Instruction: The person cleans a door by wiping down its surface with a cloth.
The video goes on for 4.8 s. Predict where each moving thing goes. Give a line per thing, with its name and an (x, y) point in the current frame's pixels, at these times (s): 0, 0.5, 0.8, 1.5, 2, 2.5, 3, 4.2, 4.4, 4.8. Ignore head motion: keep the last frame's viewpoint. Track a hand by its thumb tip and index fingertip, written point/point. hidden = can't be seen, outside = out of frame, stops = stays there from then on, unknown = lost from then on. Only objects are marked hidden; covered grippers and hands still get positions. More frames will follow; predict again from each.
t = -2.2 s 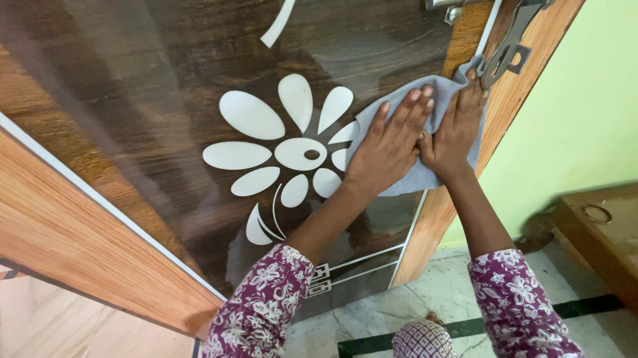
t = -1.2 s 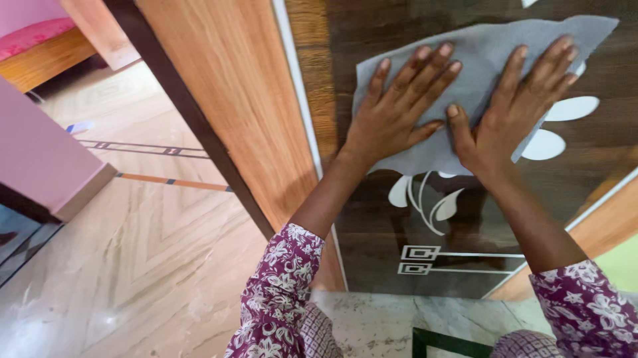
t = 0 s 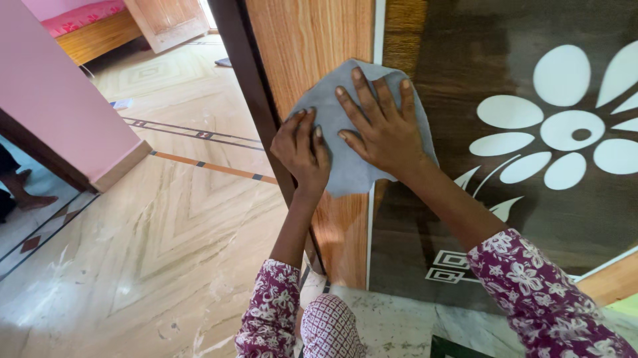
light grey cloth: (354, 129) (363, 141) (364, 139) (364, 129) (387, 113) (559, 128) (534, 207) (416, 221) stops
left hand: (318, 129)/(310, 111) (335, 155)/(314, 134) (299, 149)/(290, 144) (311, 135)/(289, 125) (362, 123)/(327, 106) (532, 136)/(531, 96) (522, 209)/(537, 182) (406, 228)/(405, 211) (409, 221)/(399, 205) (408, 230)/(411, 214)
right hand: (337, 132)/(340, 90) (349, 139)/(343, 100) (349, 137)/(351, 94) (355, 127)/(360, 77) (385, 115)/(398, 63) (570, 118)/outside (557, 202)/(619, 194) (421, 223)/(429, 208) (419, 222)/(430, 204) (416, 232)/(422, 222)

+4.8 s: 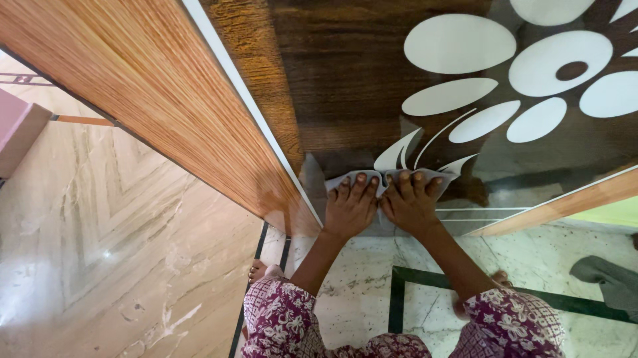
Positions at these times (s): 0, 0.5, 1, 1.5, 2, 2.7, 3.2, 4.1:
light grey cloth: (383, 191) (385, 195) (384, 189) (397, 192) (413, 175) (395, 172) (387, 174) (384, 172)
left hand: (375, 199)/(377, 181) (379, 211)/(379, 187) (378, 201)/(377, 179) (387, 213)/(387, 182) (403, 193)/(404, 155) (390, 191)/(384, 159) (385, 189)/(377, 157) (383, 186)/(373, 157)
right hand: (385, 198)/(392, 185) (377, 209)/(391, 193) (377, 207)/(390, 186) (408, 213)/(407, 190) (410, 192)/(421, 160) (393, 192)/(404, 160) (389, 195)/(396, 165) (387, 191)/(388, 162)

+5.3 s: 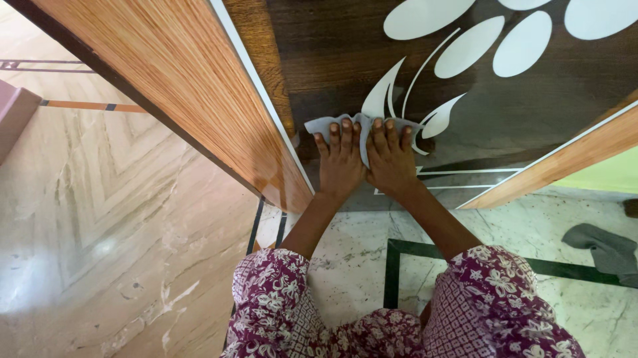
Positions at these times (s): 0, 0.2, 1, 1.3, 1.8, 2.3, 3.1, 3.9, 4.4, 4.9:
light grey cloth: (364, 139) (364, 134) (367, 142) (372, 129) (385, 126) (355, 125) (297, 83) (409, 129) (409, 139) (406, 152)
left hand: (359, 151)/(356, 124) (358, 149)/(353, 121) (361, 155)/(357, 130) (363, 145)/(360, 117) (375, 144)/(372, 115) (346, 142)/(329, 103) (306, 110)/(233, 93) (405, 156)/(398, 128) (401, 160)/(402, 133) (398, 169)/(400, 142)
right hand: (364, 160)/(371, 132) (363, 156)/(370, 128) (364, 161)/(373, 133) (367, 150)/(380, 121) (380, 147)/(396, 118) (360, 161)/(376, 114) (280, 111)/(243, 52) (404, 144)/(414, 124) (399, 154)/(411, 130) (401, 163)/(411, 146)

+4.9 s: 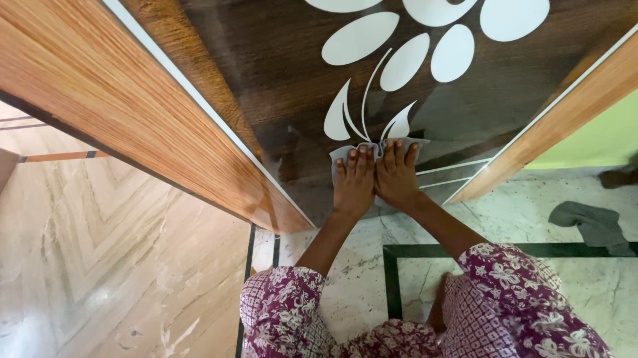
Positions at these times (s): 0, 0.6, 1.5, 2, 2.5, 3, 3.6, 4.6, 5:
light grey cloth: (376, 159) (383, 160) (335, 154) (323, 165) (278, 161) (230, 186) (325, 180) (366, 161) (361, 147)
left hand: (371, 176)/(368, 150) (380, 179)/(374, 153) (327, 171)/(322, 143) (319, 182)/(309, 157) (274, 173)/(267, 149) (253, 185)/(210, 185) (334, 196)/(308, 175) (362, 176)/(357, 151) (356, 164)/(351, 137)
right hand: (373, 170)/(380, 153) (382, 171)/(386, 150) (326, 169)/(340, 150) (321, 183)/(327, 160) (277, 176)/(286, 154) (226, 206)/(188, 196) (332, 196)/(322, 177) (364, 175)/(373, 153) (363, 164)/(369, 144)

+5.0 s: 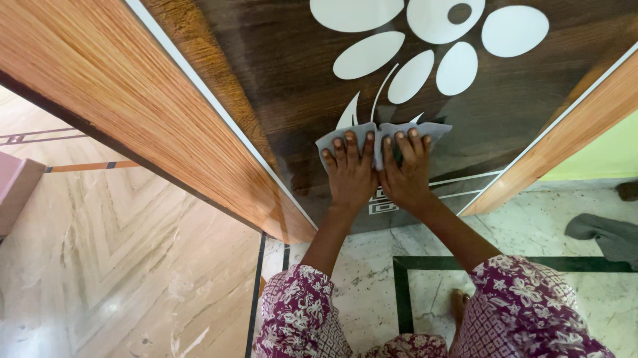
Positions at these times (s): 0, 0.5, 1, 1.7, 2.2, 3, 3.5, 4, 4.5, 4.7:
light grey cloth: (379, 147) (373, 154) (383, 150) (453, 118) (554, 125) (520, 122) (380, 152) (356, 156) (342, 168) (340, 167)
left hand: (373, 165)/(368, 137) (369, 169)/(364, 146) (379, 167)/(374, 145) (440, 126)/(474, 92) (568, 134)/(620, 106) (517, 132)/(559, 115) (362, 171)/(356, 144) (352, 179)/(347, 158) (339, 187)/(332, 170) (341, 187)/(329, 170)
right hand: (380, 164)/(387, 143) (373, 174)/(377, 151) (377, 171)/(389, 141) (426, 135)/(482, 97) (508, 133)/(518, 115) (454, 122)/(490, 96) (364, 163)/(397, 128) (351, 167)/(363, 141) (344, 178)/(348, 152) (343, 177)/(343, 154)

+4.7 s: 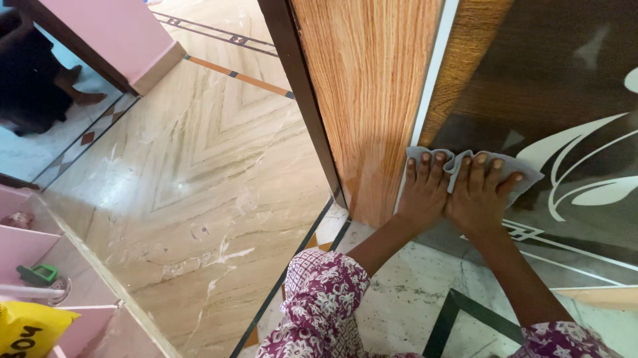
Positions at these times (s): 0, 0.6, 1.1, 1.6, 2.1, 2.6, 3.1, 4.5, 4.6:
light grey cloth: (459, 172) (465, 178) (464, 173) (460, 173) (468, 170) (471, 168) (470, 170) (483, 172) (483, 173)
left hand: (449, 192)/(445, 169) (454, 191)/(452, 174) (452, 185)/(452, 162) (449, 190)/(445, 166) (455, 183)/(457, 160) (456, 185)/(461, 159) (456, 186)/(461, 162) (468, 188)/(471, 166) (467, 188)/(473, 164)
right hand: (455, 184)/(470, 160) (460, 189)/(473, 167) (454, 183)/(473, 156) (454, 184)/(466, 161) (458, 183)/(480, 157) (464, 183)/(488, 164) (459, 189)/(487, 163) (469, 190)/(500, 162) (468, 188)/(501, 163)

